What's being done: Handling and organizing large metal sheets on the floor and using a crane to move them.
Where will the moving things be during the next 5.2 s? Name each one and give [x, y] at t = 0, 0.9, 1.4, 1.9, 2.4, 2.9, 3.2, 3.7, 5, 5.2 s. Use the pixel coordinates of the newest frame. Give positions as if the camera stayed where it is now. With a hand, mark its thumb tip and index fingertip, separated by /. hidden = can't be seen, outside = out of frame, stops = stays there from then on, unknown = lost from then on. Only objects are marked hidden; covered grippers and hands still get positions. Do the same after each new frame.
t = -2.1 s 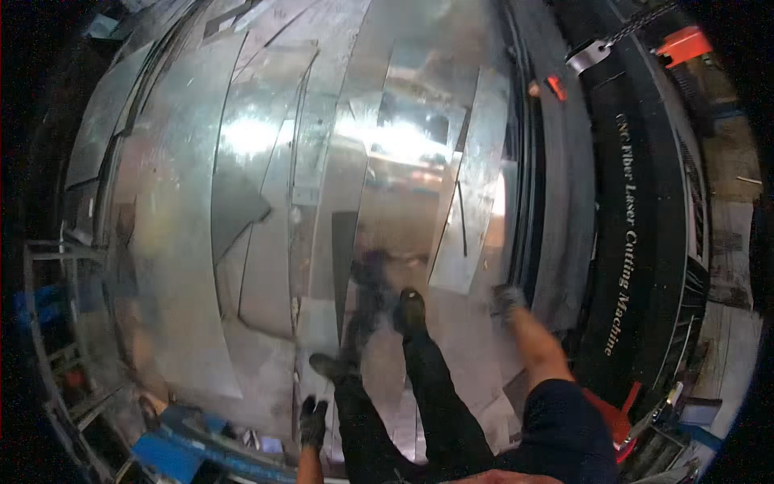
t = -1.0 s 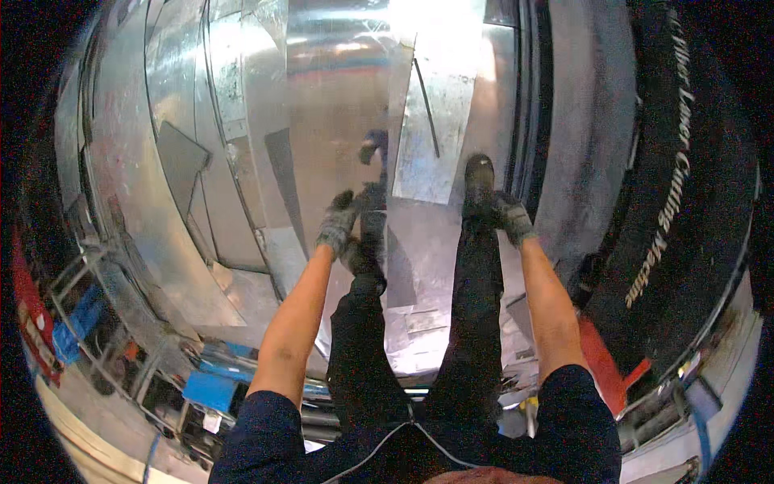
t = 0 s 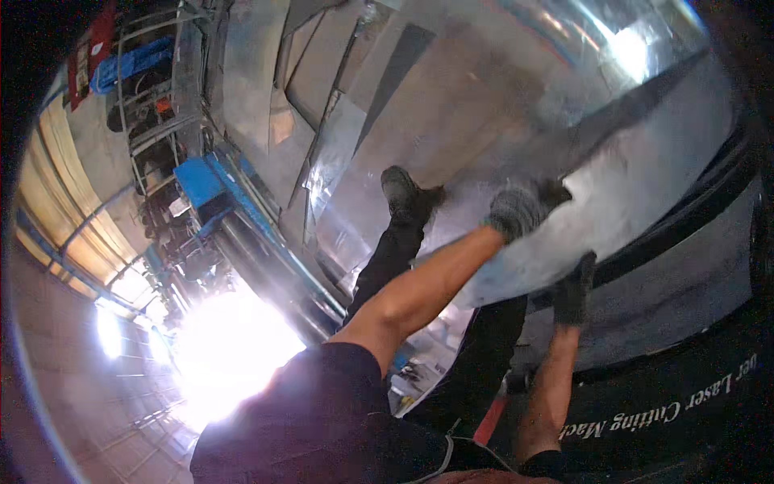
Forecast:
short pale galvanized sheet: [599, 200] [332, 103] [404, 190] hidden hidden hidden hidden hidden hidden hidden
long mirror-finish metal sheet: [484, 109] [484, 109] [484, 109] [484, 109] [498, 204] [495, 221] [502, 256] [501, 290] [326, 28] [326, 28]
left hand: [570, 196]/[559, 188] [249, 128]/[252, 108] [428, 266]/[426, 252] [548, 254]/[545, 245] [583, 237]/[584, 231] [549, 236]/[559, 238] [549, 313]/[575, 297] [538, 342]/[576, 285] [455, 244]/[453, 260] [466, 240]/[465, 251]
right hand: [586, 263]/[597, 251] [391, 78]/[381, 52] [619, 283]/[625, 272] [640, 155]/[635, 140] [538, 102]/[530, 83] [574, 75]/[561, 85] [594, 123]/[591, 115] [612, 91]/[641, 79] unknown

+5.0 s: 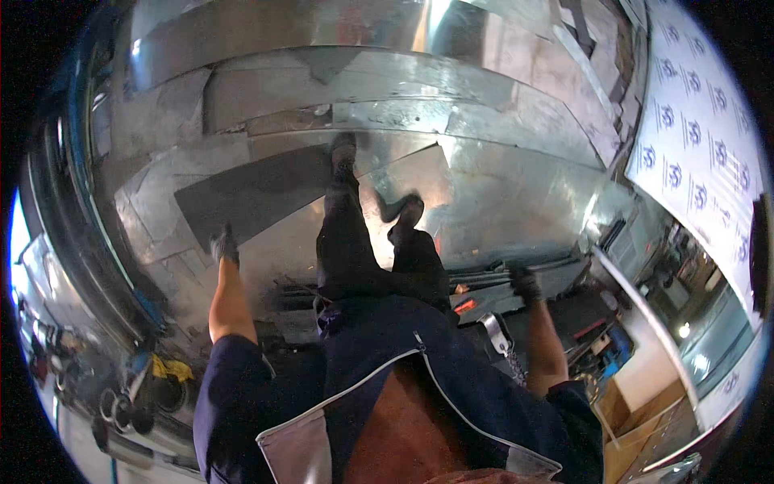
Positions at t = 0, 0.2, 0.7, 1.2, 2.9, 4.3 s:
long dull aluminium sheet: [375, 200] [375, 200] [375, 200] [375, 200] [395, 226] [545, 184]
left hand: [230, 221]/[220, 229] [243, 225]/[236, 230] [330, 260]/[320, 256] [397, 305]/[388, 299] [381, 248]/[386, 235] [593, 171]/[597, 167]
right hand: [514, 269]/[512, 266] [478, 295]/[479, 287] [537, 187]/[532, 183] [518, 201]/[516, 200] [471, 198]/[474, 186] [706, 154]/[701, 133]

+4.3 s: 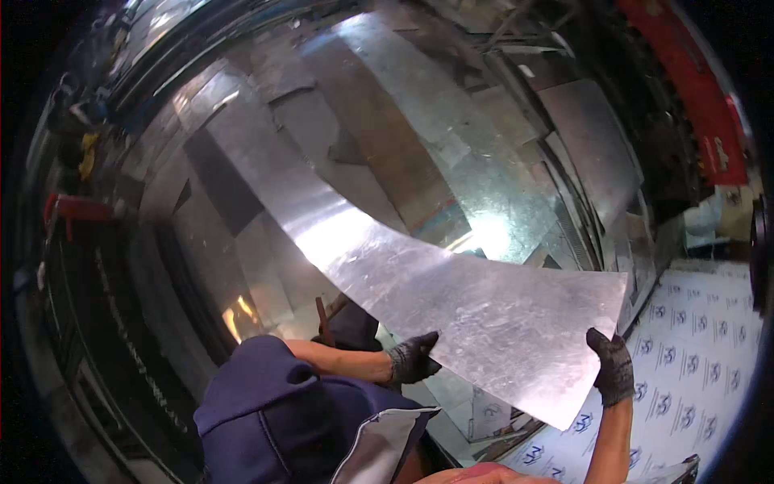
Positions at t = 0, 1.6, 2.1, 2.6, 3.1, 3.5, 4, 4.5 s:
long dull aluminium sheet: [381, 264] [436, 112] stops
left hand: [440, 332]/[449, 337] [396, 284]/[376, 274] [327, 351]/[329, 355] [256, 308]/[255, 308] [292, 345]/[296, 348] [271, 318]/[277, 324] [162, 253]/[164, 259] [219, 204]/[222, 213]
right hand: [593, 355]/[596, 332] [553, 365]/[555, 360] [530, 306]/[527, 308] [475, 259]/[476, 262] [418, 172]/[422, 178] [343, 113]/[348, 120] [317, 145]/[323, 154] [289, 147]/[292, 149]

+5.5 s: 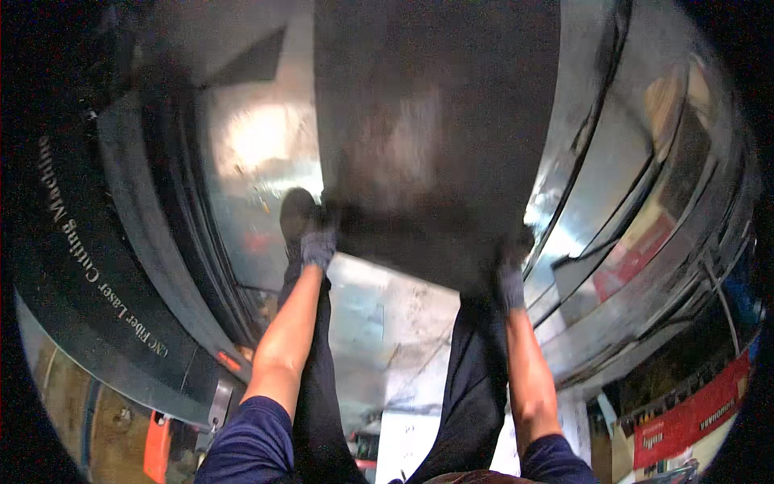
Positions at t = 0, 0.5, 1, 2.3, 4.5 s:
dark rectangular steel plate: [429, 133] [446, 140] [184, 197] hidden outside
long narrow silver sheet: [321, 316] [321, 316] [321, 316] [321, 316] [337, 313]
left hand: [315, 223]/[307, 210] [295, 343]/[293, 331] [166, 364]/[175, 330] [315, 347]/[305, 336] [283, 438]/[272, 433]
right hand: [486, 253]/[487, 248] [576, 281]/[564, 288] [675, 306]/[654, 256] [433, 306]/[428, 294] [376, 357]/[361, 345]

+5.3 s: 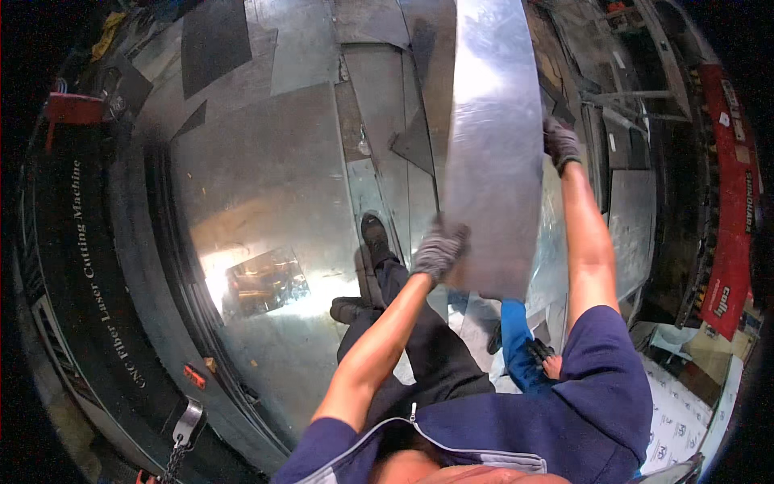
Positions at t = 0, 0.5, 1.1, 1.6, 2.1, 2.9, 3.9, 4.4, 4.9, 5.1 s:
small shiny rectangular sheet: [266, 282] [266, 282] [266, 282] [270, 319] [283, 309] [355, 289] [290, 324] [543, 263] hidden hidden
left hand: [463, 244]/[445, 237] [275, 356]/[273, 358] [333, 319]/[338, 321] [362, 303]/[366, 304] [348, 301]/[357, 302] [467, 282]/[462, 274] [199, 367]/[185, 349] [424, 246]/[421, 225] [233, 403]/[240, 396] [290, 434]/[297, 430]
right hand: [544, 122]/[544, 123] [472, 308]/[470, 308] [344, 248]/[343, 235] [324, 256]/[327, 247] [319, 237]/[324, 226] [458, 190]/[468, 177] [345, 288]/[339, 256] [560, 216]/[562, 201] [484, 279]/[485, 281] [459, 238]/[459, 241]

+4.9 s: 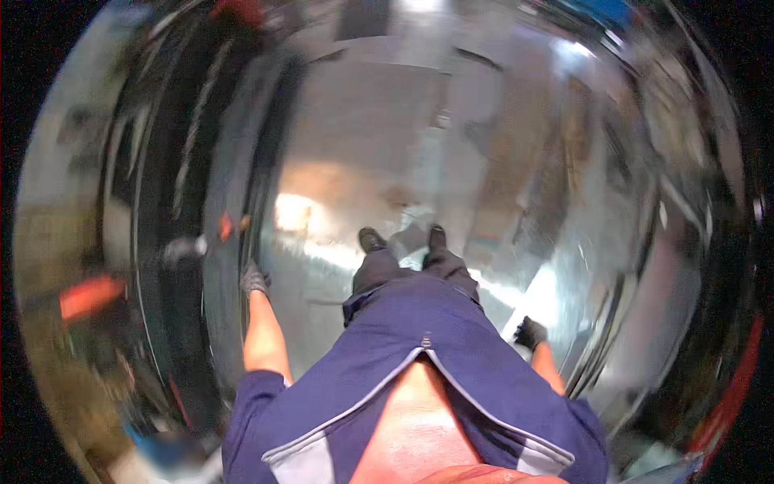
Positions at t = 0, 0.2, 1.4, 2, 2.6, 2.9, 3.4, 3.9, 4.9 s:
crane chains with lifting hooks: [184, 249] [184, 249] [184, 249] [184, 249] [239, 245] [233, 250] [223, 266] [218, 278] [238, 241]
orange crane remote control: [225, 226] [225, 226] [225, 226] [225, 226] [225, 226] [225, 226] [269, 233] [236, 228] [203, 224]
left hand: [260, 260]/[269, 263] [277, 322]/[284, 324] [395, 331]/[402, 331] [320, 340]/[320, 338] [206, 261]/[188, 251] [207, 278]/[197, 264] [161, 348]/[158, 351] [169, 354]/[170, 358] [206, 239]/[198, 244]
right hand: [525, 319]/[525, 323] [526, 262]/[525, 267] [477, 169]/[482, 176] [397, 143]/[400, 144] [387, 193]/[396, 194] [360, 222]/[371, 220] [337, 235]/[352, 222] [333, 235]/[336, 228] [309, 178]/[306, 179]

